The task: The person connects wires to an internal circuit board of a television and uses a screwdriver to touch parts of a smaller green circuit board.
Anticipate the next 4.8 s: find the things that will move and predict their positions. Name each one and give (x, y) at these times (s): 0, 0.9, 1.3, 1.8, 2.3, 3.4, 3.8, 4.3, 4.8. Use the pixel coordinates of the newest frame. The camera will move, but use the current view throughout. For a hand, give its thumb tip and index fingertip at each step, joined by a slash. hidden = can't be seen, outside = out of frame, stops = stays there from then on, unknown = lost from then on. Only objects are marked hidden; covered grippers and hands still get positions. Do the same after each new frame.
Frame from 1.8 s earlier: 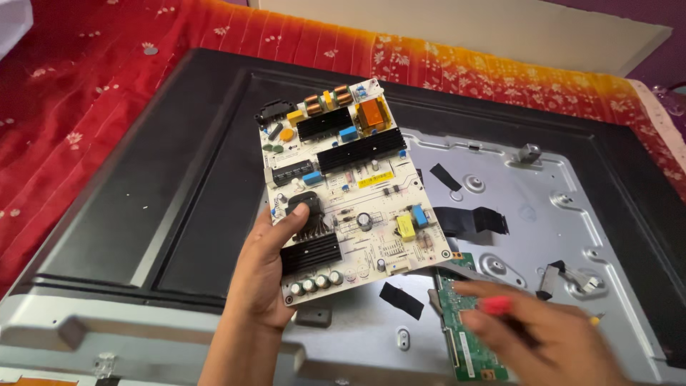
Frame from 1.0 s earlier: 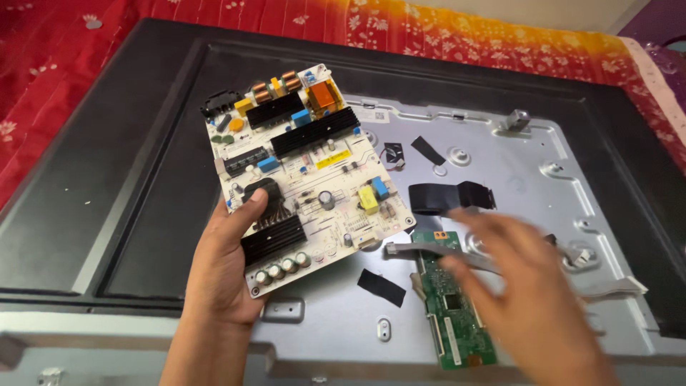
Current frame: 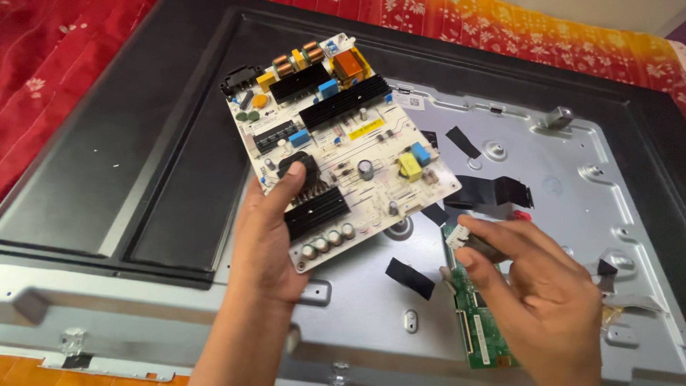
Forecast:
white power supply circuit board: (337, 152) (364, 127) (353, 117) (346, 118) (354, 119) (340, 108) (379, 127) (371, 127) (350, 113)
grey ribbon cable with red and white connectors: (600, 287) (608, 294) (618, 293) (611, 302) (578, 280) (501, 266) (541, 280) (595, 298) (554, 278)
left hand: (299, 166)/(300, 146) (340, 184)/(314, 144) (355, 195)/(310, 139) (352, 196)/(307, 139) (362, 201)/(313, 138) (340, 204)/(296, 125) (360, 220)/(328, 131) (354, 217)/(324, 137) (337, 196)/(310, 126)
right hand: (465, 258)/(475, 223) (480, 257)/(499, 241) (477, 253)/(479, 243) (474, 260)/(475, 248) (479, 254)/(469, 250) (452, 286)/(607, 175) (429, 295)/(469, 215) (428, 288)/(469, 202) (446, 270)/(426, 239)

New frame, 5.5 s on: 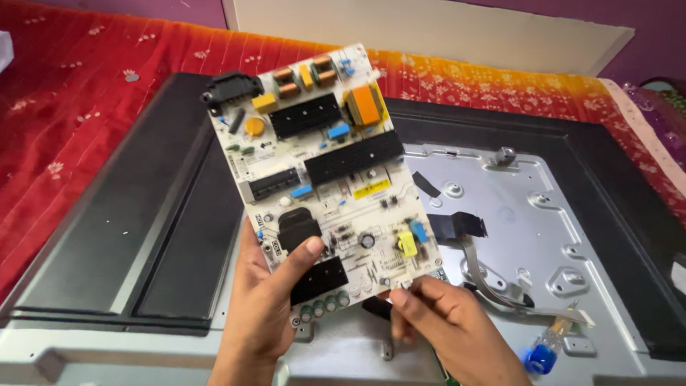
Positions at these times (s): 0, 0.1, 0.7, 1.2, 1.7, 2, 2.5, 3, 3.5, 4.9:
white power supply circuit board: (324, 184) (319, 175) (320, 165) (319, 159) (295, 172) (304, 172) (300, 169) (296, 165) (291, 162) (221, 165)
grey ribbon cable with red and white connectors: (498, 298) (496, 299) (490, 287) (491, 281) (505, 271) (502, 270) (494, 266) (489, 267) (490, 277) (467, 284)
left hand: (317, 243)/(291, 194) (314, 241)/(287, 193) (307, 243)/(280, 189) (319, 249)/(285, 197) (315, 245)/(263, 189) (331, 247)/(281, 189) (333, 250)/(276, 195) (311, 239)/(267, 193) (311, 241)/(265, 191) (217, 234)/(184, 186)
right hand: (399, 296)/(382, 306) (406, 290)/(388, 300) (415, 297)/(402, 292) (424, 287)/(402, 290) (406, 280)/(390, 280) (416, 280)/(396, 284) (418, 277)/(405, 279) (421, 279)/(415, 302) (425, 281)/(423, 289) (501, 329)/(505, 307)

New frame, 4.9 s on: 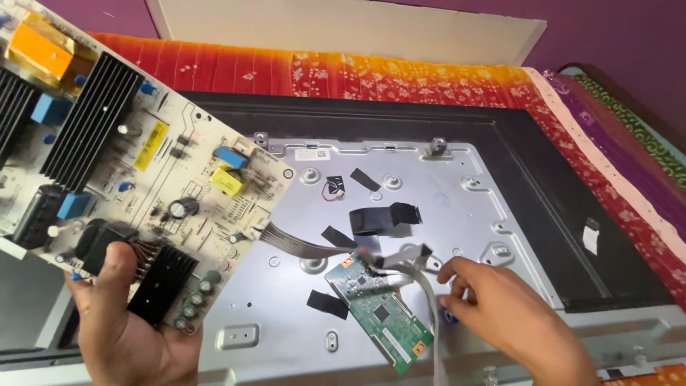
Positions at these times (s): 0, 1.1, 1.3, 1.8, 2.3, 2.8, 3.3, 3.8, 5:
white power supply circuit board: (123, 182) (81, 180) (60, 194) (9, 204) (231, 184) (244, 186) (252, 181) (251, 179) (202, 177)
grey ribbon cable with red and white connectors: (407, 263) (407, 236) (400, 238) (341, 264) (433, 317) (458, 265) (452, 259) (446, 260) (456, 332)
blue and yellow screwdriver: (450, 315) (500, 319) (491, 322) (474, 345) (474, 345) (474, 345) hidden hidden hidden
left hand: (122, 253)/(88, 208) (78, 238)/(49, 200) (63, 254)/(26, 216) (26, 254)/outside (224, 239)/(190, 202) (242, 236)/(214, 200) (260, 237)/(230, 203) (239, 236)/(223, 205) (193, 223)/(173, 189)
right hand: (438, 299)/(443, 279) (488, 247)/(479, 233) (492, 237)/(483, 228) (381, 385)/(361, 381) (502, 211)/(507, 195) (349, 274)/(338, 281) (360, 253)/(356, 279) (361, 267)/(359, 292) (460, 231)/(466, 211)

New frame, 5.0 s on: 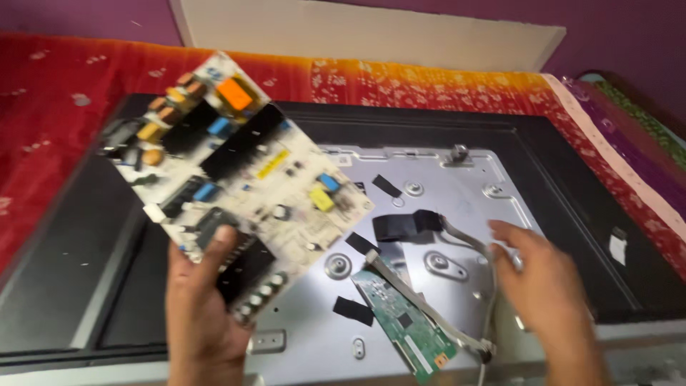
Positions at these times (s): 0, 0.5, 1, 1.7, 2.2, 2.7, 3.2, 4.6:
white power supply circuit board: (236, 184) (274, 191) (285, 191) (272, 190) (279, 188) (284, 198) (288, 200) (273, 200)
grey ribbon cable with red and white connectors: (482, 345) (484, 347) (469, 340) (463, 342) (422, 355) (408, 327) (385, 321) (385, 315)
left hand: (228, 229)/(208, 196) (263, 234)/(246, 205) (270, 234)/(256, 203) (255, 232)/(244, 204) (259, 235)/(247, 200) (262, 240)/(248, 204) (266, 240)/(256, 201) (259, 249)/(240, 201)
right hand: (485, 241)/(491, 221) (502, 223)/(503, 197) (552, 267)/(538, 237) (536, 292)/(500, 263) (403, 314)/(396, 323) (394, 290)/(383, 299) (387, 307)/(386, 325) (384, 291)/(376, 307)

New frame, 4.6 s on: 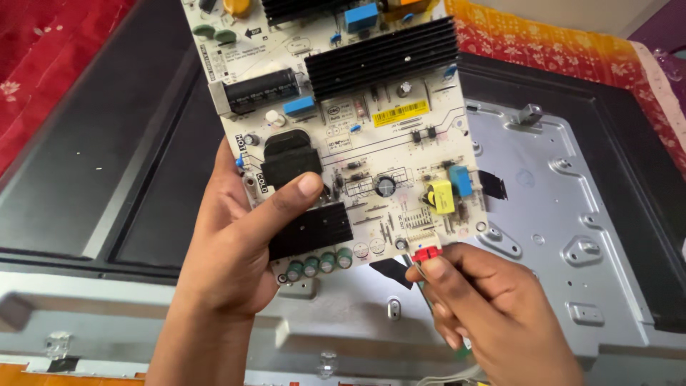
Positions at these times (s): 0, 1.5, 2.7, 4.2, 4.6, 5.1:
white power supply circuit board: (338, 118) (330, 63) (264, 92) (279, 104) (307, 82) (402, 158)
grey ribbon cable with red and white connectors: (429, 289) (421, 265) (588, 209) (539, 224) (388, 328) (388, 328)
left hand: (312, 181)/(288, 111) (316, 207)/(271, 132) (240, 135)/(222, 89) (269, 147)/(238, 103) (276, 153)/(253, 88) (318, 217)/(316, 125)
right hand: (435, 263)/(417, 277) (423, 258)/(404, 255) (604, 274)/(579, 226) (562, 222)/(527, 247) (604, 226)/(605, 192) (475, 251)/(471, 202)

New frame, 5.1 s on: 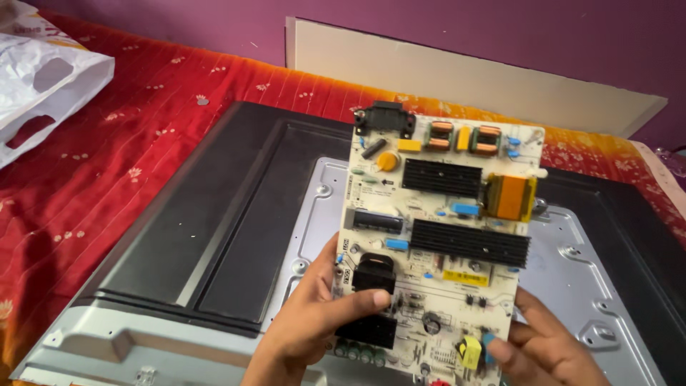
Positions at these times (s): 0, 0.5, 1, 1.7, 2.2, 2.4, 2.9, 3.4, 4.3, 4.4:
white power supply circuit board: (434, 252) (410, 269) (356, 263) (373, 265) (378, 271) (374, 269) stops
grey ribbon cable with red and white connectors: (439, 383) (439, 383) (520, 345) outside outside stops
left hand: (380, 297)/(372, 228) (372, 275)/(380, 242) (343, 261)/(339, 246) (351, 250)/(330, 243) (343, 249)/(328, 244) (347, 240)/(315, 239) (346, 257)/(319, 234) (338, 260)/(316, 236) stops
right hand: (504, 333)/(496, 289) (488, 322)/(481, 302) (480, 362)/(492, 327) (569, 310)/(588, 286) (419, 371)/(419, 313) (407, 381)/(416, 314) (414, 372)/(416, 310) (410, 371)/(410, 314) stops

